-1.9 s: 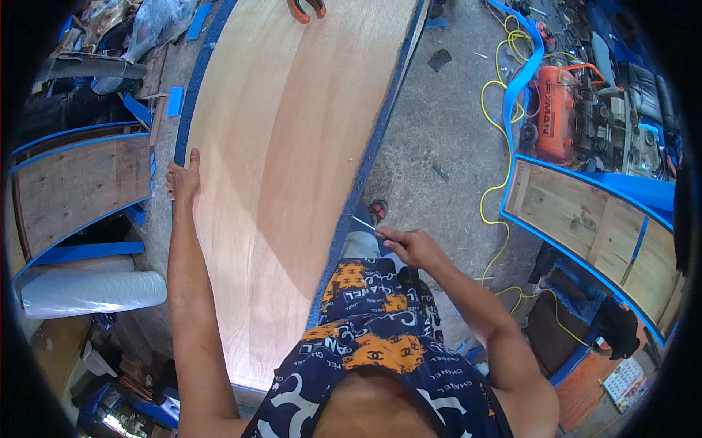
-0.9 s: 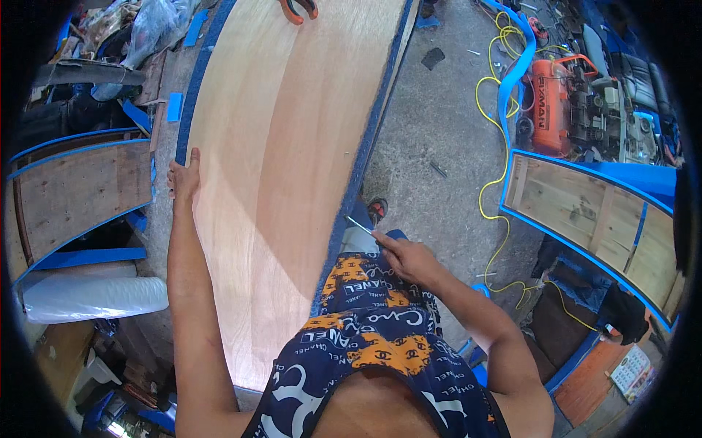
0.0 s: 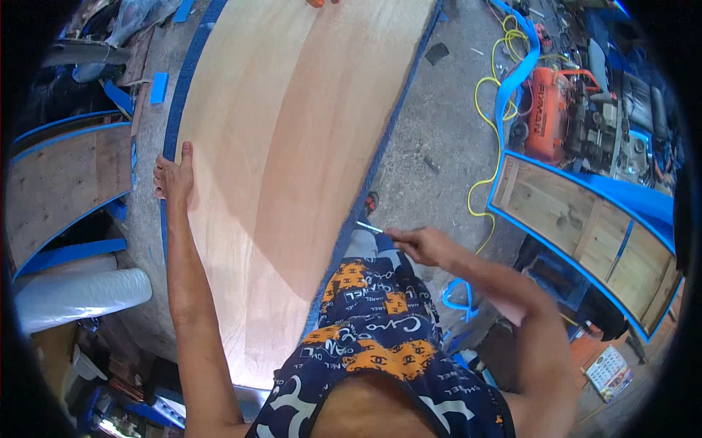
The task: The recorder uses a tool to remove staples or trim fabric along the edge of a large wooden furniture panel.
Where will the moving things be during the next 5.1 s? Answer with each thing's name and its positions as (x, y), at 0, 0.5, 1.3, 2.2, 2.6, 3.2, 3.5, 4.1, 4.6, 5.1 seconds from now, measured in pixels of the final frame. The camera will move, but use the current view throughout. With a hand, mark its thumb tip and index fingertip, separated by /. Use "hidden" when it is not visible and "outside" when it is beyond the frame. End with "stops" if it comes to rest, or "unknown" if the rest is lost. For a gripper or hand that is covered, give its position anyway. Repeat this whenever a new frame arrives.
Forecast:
screwdriver with black and yellow handle: (382, 231) (374, 226) (378, 248) stops
left hand: (189, 141)/(157, 158) (182, 145)/(151, 159) (182, 174)/(147, 184) (186, 168)/(153, 178) unknown
right hand: (395, 247)/(383, 232) (386, 235)/(374, 226) (395, 269)/(385, 248) stops

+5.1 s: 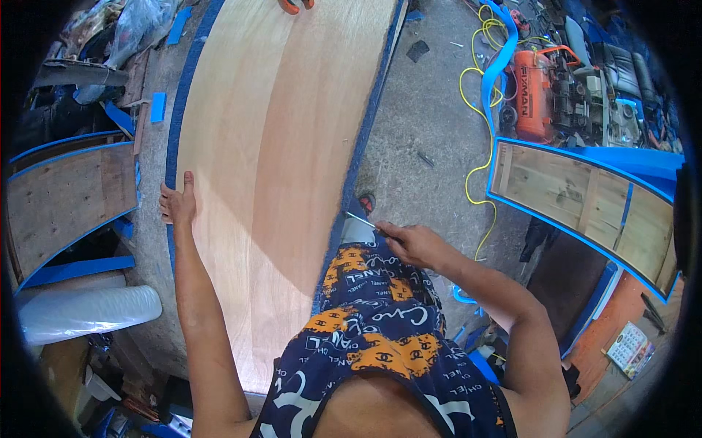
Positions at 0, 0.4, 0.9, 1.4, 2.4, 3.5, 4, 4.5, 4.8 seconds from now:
screwdriver with black and yellow handle: (374, 226) (371, 219) (372, 221) (371, 220) (396, 225) (375, 235) (376, 229) (354, 217) (357, 223)
left hand: (190, 171)/(159, 184) (194, 172)/(162, 186) (192, 172)/(160, 187) (186, 173)/(155, 189) (326, 202)/(314, 205) (186, 197)/(156, 202) stops
right hand: (392, 241)/(380, 224) (391, 232)/(379, 219) (391, 237)/(377, 226) (377, 232)/(371, 208) (402, 242)/(405, 224) (394, 248)/(383, 230) (388, 240)/(380, 225) (354, 221)/(352, 211) (364, 240)/(371, 227)

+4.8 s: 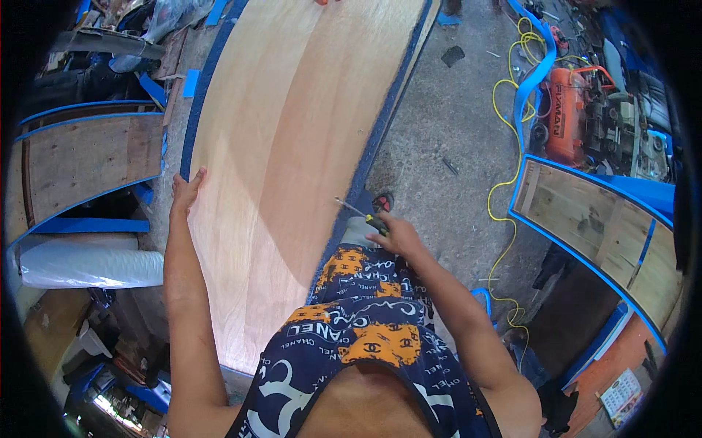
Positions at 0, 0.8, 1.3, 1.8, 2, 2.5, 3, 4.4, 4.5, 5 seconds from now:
screwdriver with black and yellow handle: (365, 217) (373, 219) (390, 233) (376, 236) (375, 235) (374, 233) (379, 225) (373, 242) (373, 242) (372, 236)
right hand: (369, 234)/(379, 223) (378, 227)/(385, 220) (397, 244)/(399, 225) (389, 254)/(383, 234) (389, 253)/(383, 234) (386, 240)/(383, 224) (385, 234)/(384, 222) (386, 259)/(379, 238) (386, 259)/(379, 239) (385, 251)/(380, 235)

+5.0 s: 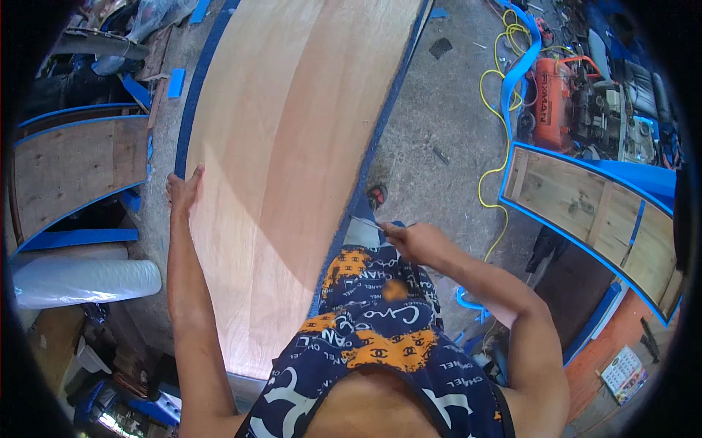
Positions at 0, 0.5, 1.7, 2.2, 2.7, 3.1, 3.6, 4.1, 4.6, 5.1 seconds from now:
screwdriver with black and yellow handle: (378, 227) (380, 226) (373, 242) (380, 237) (379, 227) (369, 222) (375, 242) (376, 247) (374, 249) (374, 232)
right hand: (393, 241)/(386, 225) (384, 234)/(383, 225) (389, 260)/(379, 237) (392, 254)/(383, 236) (382, 233)/(377, 222) (373, 228)/(374, 218) (386, 255)/(385, 236) (388, 260)/(382, 241) (383, 262)/(380, 244) (379, 244)/(373, 228)

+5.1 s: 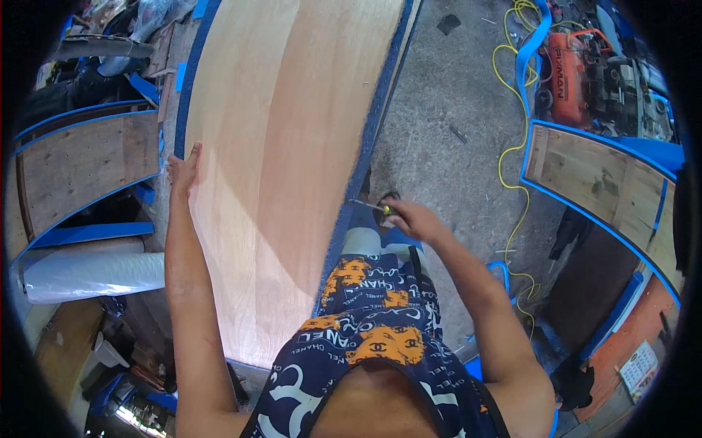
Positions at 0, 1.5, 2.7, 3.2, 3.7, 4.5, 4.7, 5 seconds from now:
screwdriver with black and yellow handle: (384, 209) (382, 229) (376, 230) (350, 228) (382, 235) stops
right hand: (390, 222)/(384, 204) (384, 240)/(387, 225) (393, 245)/(384, 222) (369, 241)/(363, 219) (397, 251)/(388, 229) stops

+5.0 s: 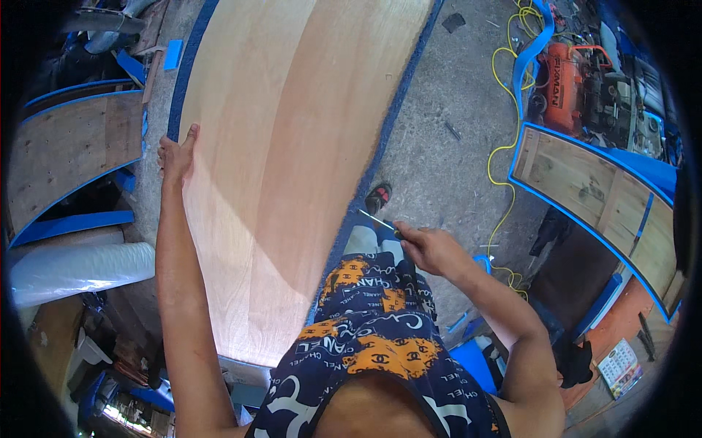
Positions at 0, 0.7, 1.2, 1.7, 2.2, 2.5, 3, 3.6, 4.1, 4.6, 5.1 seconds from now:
screwdriver with black and yellow handle: (393, 229) (375, 211) (385, 235) (386, 239) (387, 239) (390, 236) (387, 228) (392, 225) (387, 222) (377, 244) (376, 239)
right hand: (408, 246)/(400, 225) (377, 219)/(373, 206) (400, 249)/(393, 226) (399, 254)/(392, 232) (400, 253)/(392, 232) (403, 249)/(396, 229) (395, 244)/(390, 230) (400, 233)/(394, 221) (397, 230)/(391, 215) (391, 263)/(383, 239) (393, 258)/(384, 238)

